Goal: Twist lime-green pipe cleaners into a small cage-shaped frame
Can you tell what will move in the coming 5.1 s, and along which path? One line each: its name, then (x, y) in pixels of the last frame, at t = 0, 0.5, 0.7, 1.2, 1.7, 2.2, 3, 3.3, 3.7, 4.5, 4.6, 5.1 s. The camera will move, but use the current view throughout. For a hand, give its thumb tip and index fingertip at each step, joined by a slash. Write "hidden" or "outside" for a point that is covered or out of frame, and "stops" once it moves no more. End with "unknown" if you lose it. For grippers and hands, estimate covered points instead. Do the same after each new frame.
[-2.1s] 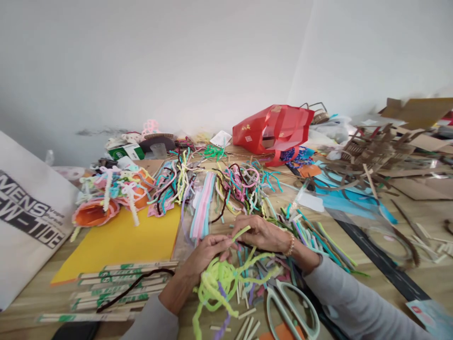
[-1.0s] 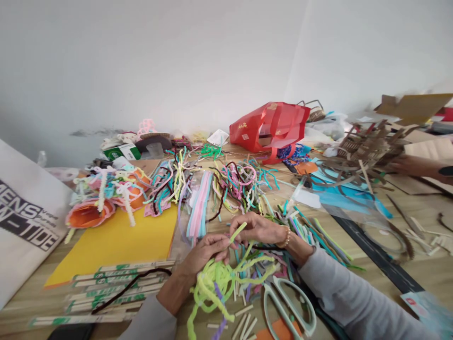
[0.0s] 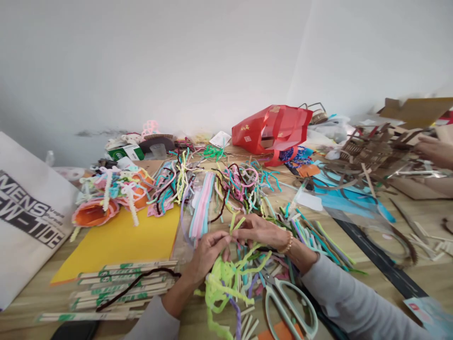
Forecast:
lime-green pipe cleaner cage frame with a purple strand: (224, 279) (224, 278) (221, 283) (222, 281) (223, 282) (214, 286) (222, 285) stops
left hand: (234, 238)/(237, 248) (234, 238)/(235, 247) (234, 242)/(238, 250) (233, 238)/(231, 247) (233, 240)/(232, 248) (229, 241)/(234, 249) (233, 238)/(230, 246) (236, 240)/(233, 247) (233, 238)/(234, 248) stops

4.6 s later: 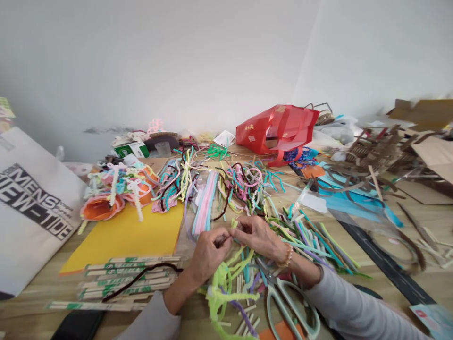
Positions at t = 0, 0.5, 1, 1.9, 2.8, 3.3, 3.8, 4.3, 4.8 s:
right hand: (232, 232)/(243, 240) (235, 233)/(236, 235) (233, 235)/(234, 233) (235, 234)/(239, 240) (234, 233)/(233, 235) (232, 232)/(238, 238) (231, 231)/(235, 234) (234, 233)/(235, 232) (231, 223)/(241, 244)

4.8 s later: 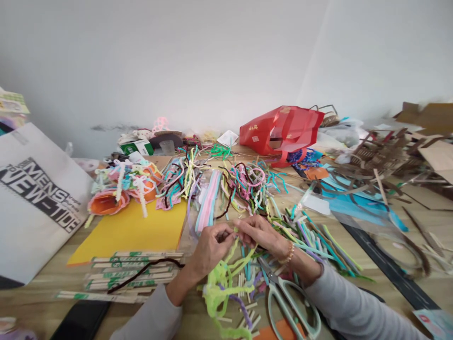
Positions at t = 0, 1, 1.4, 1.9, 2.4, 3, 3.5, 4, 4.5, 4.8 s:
lime-green pipe cleaner cage frame with a purple strand: (221, 283) (219, 280) (218, 279) (218, 281) (220, 282) (220, 278) (228, 255) (232, 251) (227, 256) (232, 257)
left hand: (237, 236)/(237, 244) (234, 230)/(237, 240) (235, 234)/(237, 243) (236, 231)/(233, 241) (237, 233)/(236, 244) (236, 231)/(236, 244) (240, 247)/(245, 231) (234, 234)/(238, 240) (236, 235)/(238, 240) (240, 241)/(246, 237)
right hand: (234, 221)/(243, 242) (238, 229)/(236, 232) (240, 229)/(236, 233) (235, 226)/(239, 239) (233, 227)/(237, 234) (239, 225)/(239, 229) (248, 204)/(249, 211) (251, 204)/(251, 208) (238, 229)/(235, 234) (247, 210)/(246, 216)

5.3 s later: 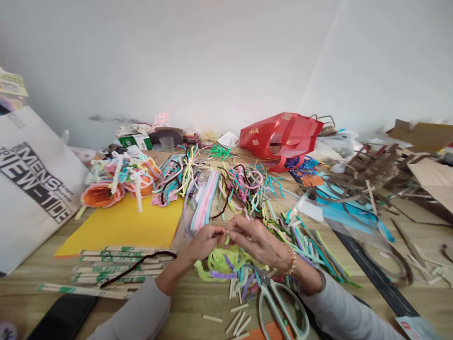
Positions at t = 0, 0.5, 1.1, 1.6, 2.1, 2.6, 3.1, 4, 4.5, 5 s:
lime-green pipe cleaner cage frame with a purple strand: (224, 260) (222, 235) (230, 241) (230, 254) (226, 259) (224, 264) (220, 275) (225, 273) (226, 269) (228, 266)
left hand: (230, 239)/(224, 249) (218, 219)/(218, 221) (219, 225)/(226, 218) unknown
right hand: (231, 236)/(228, 241) (245, 209)/(243, 201) (234, 220)/(233, 226) (230, 231)/(235, 232) (232, 233)/(233, 233) (230, 239)/(232, 237) unknown

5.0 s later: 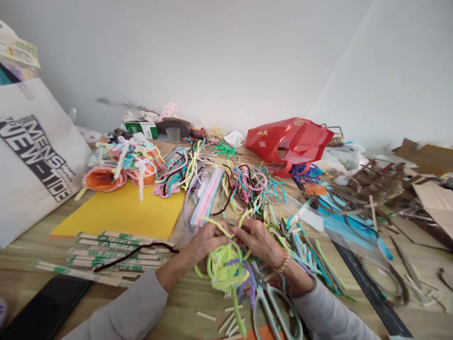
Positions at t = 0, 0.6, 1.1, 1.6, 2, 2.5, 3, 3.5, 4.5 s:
lime-green pipe cleaner cage frame with a purple strand: (226, 265) (225, 269) (228, 263) (220, 263) (219, 268) (219, 267) (228, 267) (222, 264) (211, 270)
left hand: (234, 242)/(230, 240) (238, 244)/(230, 237) (234, 235)/(230, 235) (233, 237)/(229, 238) (235, 243)/(232, 245) (236, 244)/(233, 244) (239, 247)/(237, 243) (236, 243)/(231, 243) (231, 252)/(232, 248)
right hand: (231, 229)/(237, 241) (232, 231)/(235, 241) (231, 225)/(237, 240) (232, 237)/(234, 242) (239, 246)/(224, 237) (236, 244)/(236, 247) (240, 237)/(246, 245) (242, 241)/(238, 245) (234, 245)/(225, 241)

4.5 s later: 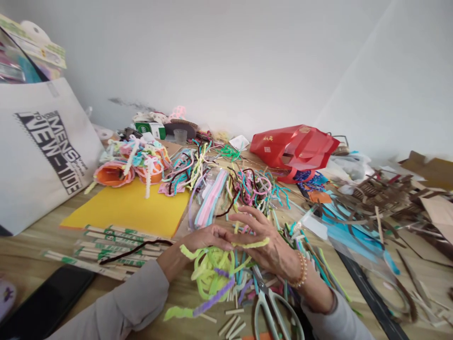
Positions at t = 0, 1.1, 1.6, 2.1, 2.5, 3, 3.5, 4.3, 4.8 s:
lime-green pipe cleaner cage frame with a purple strand: (214, 269) (224, 260) (220, 258) (217, 263) (218, 266) (223, 264) (226, 270) (216, 269) (220, 274)
left hand: (235, 253)/(236, 250) (239, 234)/(241, 241) (234, 231)/(236, 235) unknown
right hand: (239, 246)/(229, 242) (252, 216)/(249, 216) (241, 231)/(234, 228) (240, 238)/(226, 234) (239, 240)/(238, 245) (239, 237)/(241, 241) (241, 236)/(242, 243) (242, 243)/(232, 241) (241, 241)/(247, 250)

